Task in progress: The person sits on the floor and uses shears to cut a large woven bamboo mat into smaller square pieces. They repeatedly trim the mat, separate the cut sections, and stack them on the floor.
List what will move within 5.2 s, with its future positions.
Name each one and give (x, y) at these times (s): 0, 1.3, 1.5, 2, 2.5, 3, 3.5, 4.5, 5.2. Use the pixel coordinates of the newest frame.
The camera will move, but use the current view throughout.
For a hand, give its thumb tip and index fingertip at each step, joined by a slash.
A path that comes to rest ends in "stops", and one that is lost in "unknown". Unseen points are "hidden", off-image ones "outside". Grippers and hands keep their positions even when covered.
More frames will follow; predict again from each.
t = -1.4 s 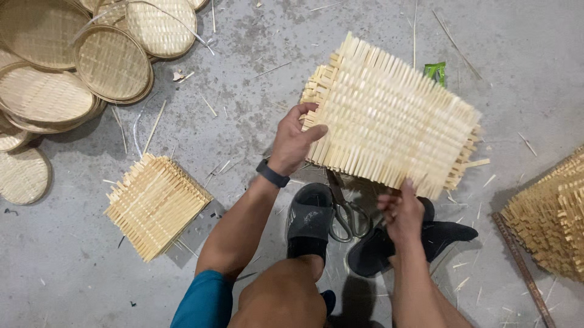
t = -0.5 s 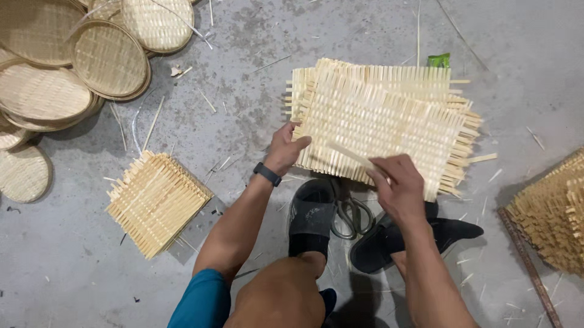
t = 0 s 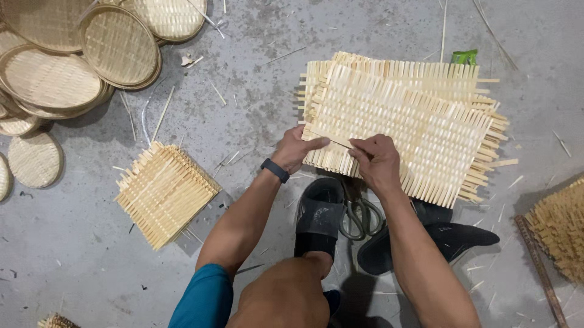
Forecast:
large metal shears: (358, 212) (371, 235) (373, 224) (371, 231) (363, 217) (366, 217) (368, 207) (371, 181) (380, 168)
bamboo measuring strip: (332, 139) (353, 145) (352, 145) (349, 144) (352, 140) stops
woven bamboo mat: (397, 135) (389, 134) (388, 134) (387, 131) (380, 132) (383, 128) (383, 130) (383, 135) (383, 136)
left hand: (325, 140)/(324, 126) (321, 135)/(323, 127) (320, 135)/(320, 125) (317, 134)/(316, 125) (303, 137)/(310, 130) (355, 155)/(350, 145) (355, 160)/(346, 149) (353, 161)/(354, 156) (358, 165)/(358, 159)
right hand: (349, 152)/(352, 141) (357, 227)/(350, 238) (361, 216)/(350, 230) (358, 222)/(348, 231) (349, 218)/(349, 229) (351, 215)/(347, 225) (353, 205)/(350, 214) (356, 185)/(353, 190) (368, 178)/(368, 176)

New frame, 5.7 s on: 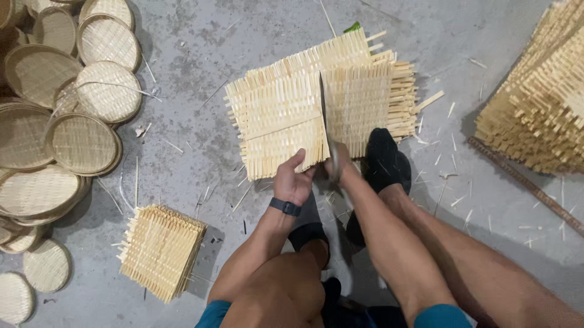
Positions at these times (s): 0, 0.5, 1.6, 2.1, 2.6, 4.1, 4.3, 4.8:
large metal shears: (328, 135) (327, 126) (329, 212) stops
bamboo measuring strip: (284, 126) (284, 126) (284, 126) (284, 126) (284, 126) (318, 229) stops
woven bamboo mat: (312, 118) (310, 117) (305, 149) (367, 111) (360, 115) (133, 262) (118, 266) (141, 258)
left hand: (302, 151)/(304, 147) (301, 149)/(299, 142) (270, 175)/(276, 147) (307, 112)/(307, 114) (335, 133)/(322, 128) (167, 263)/(171, 260) (164, 267)/(167, 265) (182, 254)/(191, 255)
right hand: (324, 150)/(321, 148) (324, 141)/(326, 147) (378, 171)/(396, 144) (387, 139)/(391, 129) (377, 144)/(384, 140) (346, 241)/(346, 233) (348, 241)/(348, 233) (346, 244)/(344, 237)

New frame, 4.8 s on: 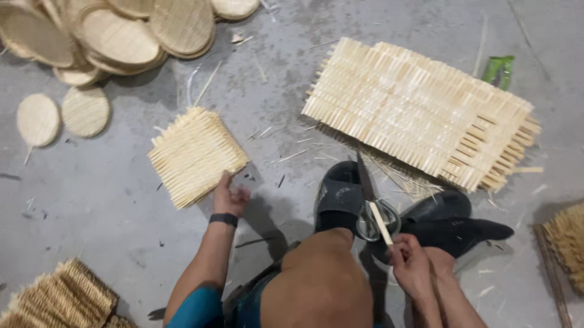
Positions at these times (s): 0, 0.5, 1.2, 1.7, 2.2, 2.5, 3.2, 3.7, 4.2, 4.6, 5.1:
large metal shears: (373, 208) (373, 208) (373, 208) (373, 208) (373, 208) (373, 208) (373, 208) (373, 208) (373, 208) (372, 207) (376, 221)
bamboo measuring strip: (381, 224) (458, 206) (472, 185) (480, 173) (487, 167) (490, 166) (487, 217) (374, 101) (383, 115) (397, 119) (404, 125)
woven bamboo mat: (406, 111) (411, 109) (455, 124) (443, 123) (441, 121) (447, 116) (438, 121) (425, 129) (422, 129) (417, 125) (414, 125)
left hand: (227, 174)/(233, 179) (323, 89)/(320, 91) (361, 111)/(354, 104) (360, 111)/(348, 99) (359, 109)/(349, 96) (373, 109)/(362, 92) (356, 111)/(353, 98) (356, 121)/(354, 105) (355, 118)/(351, 107) (357, 112)/(353, 101) (353, 111)/(351, 101)
right hand: (390, 249)/(390, 242) (414, 218)/(418, 217) (465, 167)/(464, 172) (454, 163)/(461, 173) (453, 159)/(461, 174) (453, 158)/(459, 171) (475, 228)/(477, 227) (387, 128)/(388, 118) (387, 157)/(394, 153) (380, 226)/(390, 212) (380, 219)/(369, 222)

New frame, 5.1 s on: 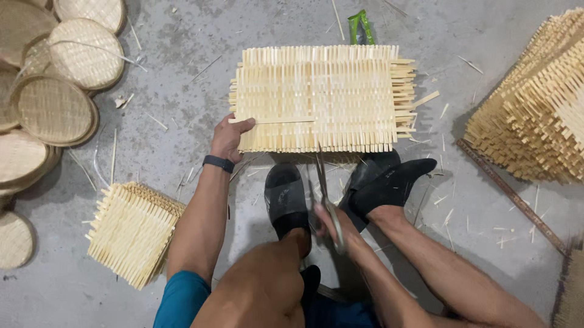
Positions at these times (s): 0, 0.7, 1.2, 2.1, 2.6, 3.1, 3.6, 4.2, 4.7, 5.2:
large metal shears: (328, 204) (320, 182) (320, 183) (321, 169) (320, 158) (322, 154) (333, 141) (323, 118) (317, 180) (327, 191)
bamboo measuring strip: (278, 119) (281, 118) (272, 128) (286, 112) (286, 112) (286, 112) (286, 112) (286, 112) (286, 112) (340, 144)
woven bamboo mat: (316, 106) (315, 105) (313, 105) (316, 104) (316, 107) (315, 109) (317, 106) (314, 104) (255, 99) (309, 144)
left hand: (251, 120)/(247, 112) (253, 122)/(250, 112) (248, 121)/(252, 117) (292, 130)/(295, 130) (291, 134)/(296, 131) (290, 134)/(293, 131) (292, 134)/(295, 132) (291, 132)/(293, 128) (265, 134)/(265, 126) (290, 168)/(289, 144)
right hand: (318, 205)/(317, 210) (308, 180)/(311, 197) (309, 188)/(314, 201) (310, 176)/(311, 188) (309, 163)/(311, 171) (310, 158)/(311, 167) (328, 148)/(322, 155) (317, 125)/(316, 141) (314, 198)/(333, 185) (340, 150)/(349, 143)

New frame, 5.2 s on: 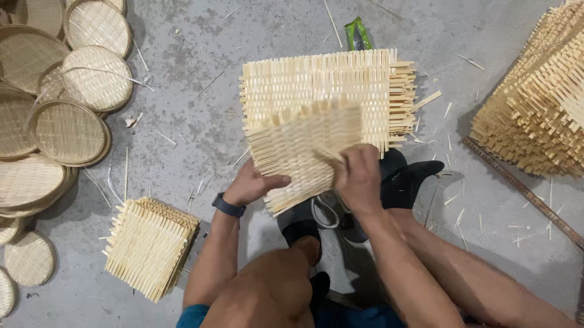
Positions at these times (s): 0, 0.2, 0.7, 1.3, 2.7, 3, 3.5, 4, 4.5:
large metal shears: (327, 210) (327, 210) (327, 210) (327, 210) (312, 189) (323, 194) (336, 198) stops
bamboo measuring strip: (328, 155) (395, 159) (358, 172) (347, 181) (297, 174) (325, 188) (328, 155) (361, 155) (341, 147)
woven bamboo mat: (306, 155) (320, 157) (365, 109) (350, 116) (148, 247) stops
woven bamboo mat: hidden hidden (278, 101) (278, 101) (278, 101) (280, 98) (272, 93) (336, 95) (298, 93)
left hand: (288, 179)/(287, 156) (285, 169)/(287, 158) (310, 98)/(302, 109) (325, 125)/(312, 116) (243, 167)/(232, 162) (255, 139)/(241, 138) (255, 139)/(236, 127) (281, 151)/(275, 140) (260, 129)/(252, 126)
right hand: (335, 159)/(343, 152) (371, 164)/(383, 150) (374, 145)/(379, 144) (359, 149)/(361, 149) (305, 193)/(317, 171) (323, 193)/(325, 185) (328, 160)/(329, 165) (394, 135)/(384, 129) (352, 130)/(354, 131)

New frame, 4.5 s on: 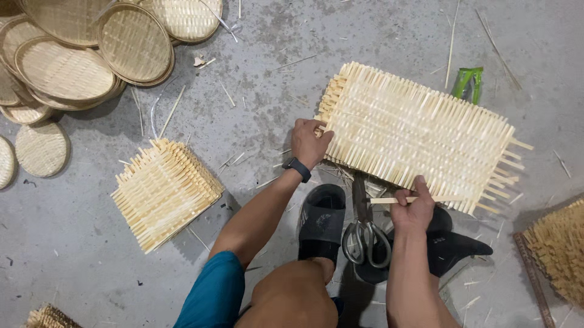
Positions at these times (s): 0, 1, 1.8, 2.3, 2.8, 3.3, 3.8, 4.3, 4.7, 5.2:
bamboo measuring strip: (415, 200) (412, 198) (441, 232) (405, 196) (405, 196) (406, 195) (408, 195) (390, 212) (431, 227) (407, 207)
woven bamboo mat: (420, 137) (415, 135) (475, 161) (414, 129) (404, 127) (402, 128) (405, 128) (408, 127) (450, 142) (392, 149)
left hand: (331, 133)/(323, 126) (329, 133)/(321, 117) (374, 176)/(374, 162) (328, 134)/(320, 128) (327, 133)/(318, 117) (328, 132)/(318, 117) (334, 133)/(326, 121) (345, 132)/(338, 116) (348, 149)/(343, 124) (325, 161)/(326, 146)
right hand: (420, 178)/(419, 180) (416, 175)/(415, 178) (459, 213)/(454, 209) (415, 172)/(413, 174) (408, 170)/(407, 174) (408, 169)/(408, 173) (410, 169)/(409, 173) (418, 175)/(403, 181) (435, 205)/(433, 205) (397, 198)/(398, 199)

